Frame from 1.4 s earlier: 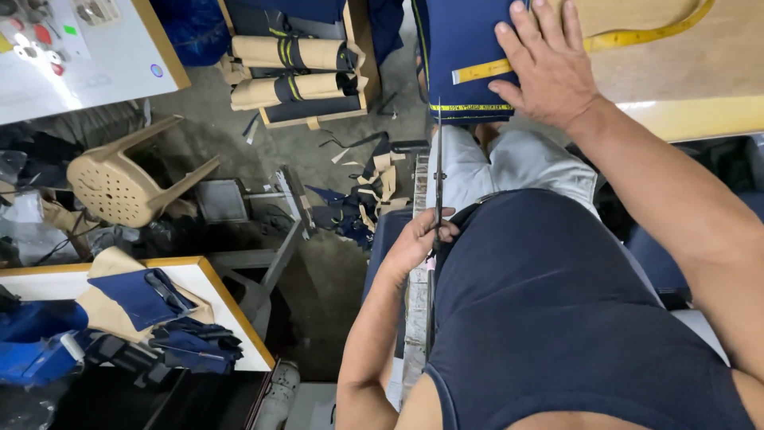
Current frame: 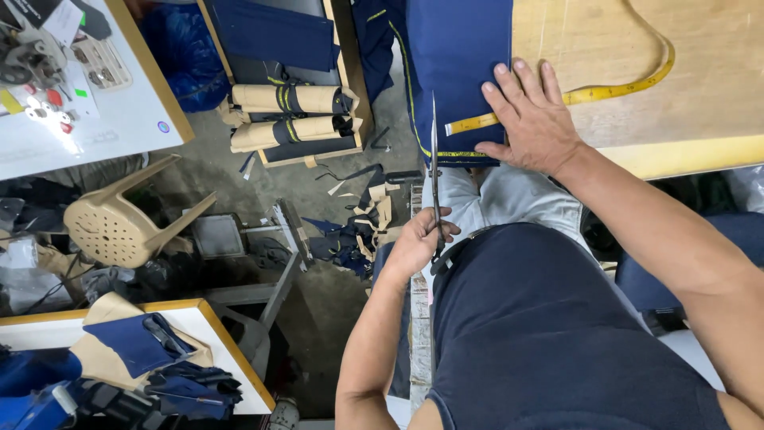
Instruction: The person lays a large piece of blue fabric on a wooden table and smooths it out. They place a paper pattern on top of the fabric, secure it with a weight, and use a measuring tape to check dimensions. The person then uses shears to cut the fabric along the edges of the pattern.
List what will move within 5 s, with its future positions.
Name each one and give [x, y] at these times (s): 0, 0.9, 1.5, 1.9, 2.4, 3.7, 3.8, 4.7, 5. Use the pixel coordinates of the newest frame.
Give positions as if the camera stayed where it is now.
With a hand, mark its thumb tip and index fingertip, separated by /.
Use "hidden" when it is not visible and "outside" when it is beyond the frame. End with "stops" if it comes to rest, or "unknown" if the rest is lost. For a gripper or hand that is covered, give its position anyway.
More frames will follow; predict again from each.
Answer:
large metal shears with black handles: [436, 188] [433, 136] [432, 108] [430, 86] [426, 53] outside outside outside outside
left hand: [439, 228]/[453, 220] [446, 187]/[451, 177] [441, 162]/[450, 151] [441, 143]/[451, 128] [440, 112]/[452, 103] outside outside outside outside
right hand: [475, 147]/[484, 83] [472, 142]/[483, 80] [472, 63]/[485, 10] [472, 58]/outside [471, 51]/outside [466, 57]/outside [465, 57]/outside [462, 50]/outside [460, 51]/outside

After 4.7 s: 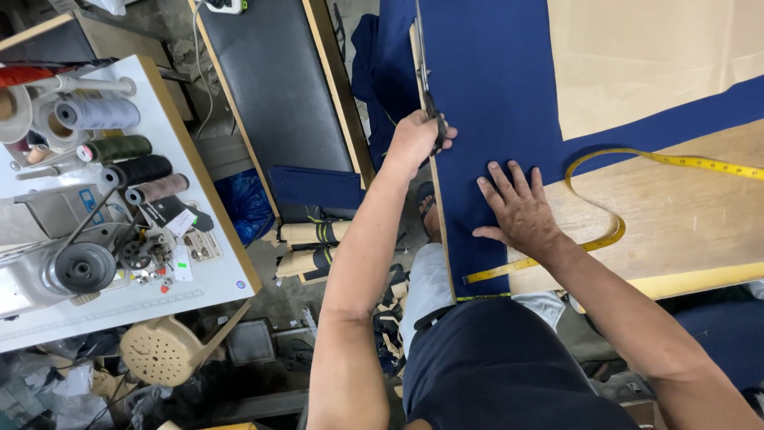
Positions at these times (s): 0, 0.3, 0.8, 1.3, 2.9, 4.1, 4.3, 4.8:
large metal shears with black handles: [423, 75] [419, 58] [413, 25] outside [667, 172] [612, 196] [627, 194] [619, 192]
yellow measuring tape: [616, 216] [616, 216] [616, 216] [616, 216] [601, 145] [717, 143] [749, 151] [742, 160]
left hand: [443, 119]/[446, 124] [441, 99]/[443, 106] [435, 69]/[438, 77] [427, 31]/[436, 32] [627, 209]/[628, 210] [594, 235]/[594, 225] [609, 249]/[606, 234] [617, 249]/[589, 229]
right hand: [471, 235]/[479, 179] [470, 235]/[479, 180] [470, 233]/[479, 178] [474, 235]/[479, 182] [523, 286]/[531, 258] outside [747, 194]/outside outside

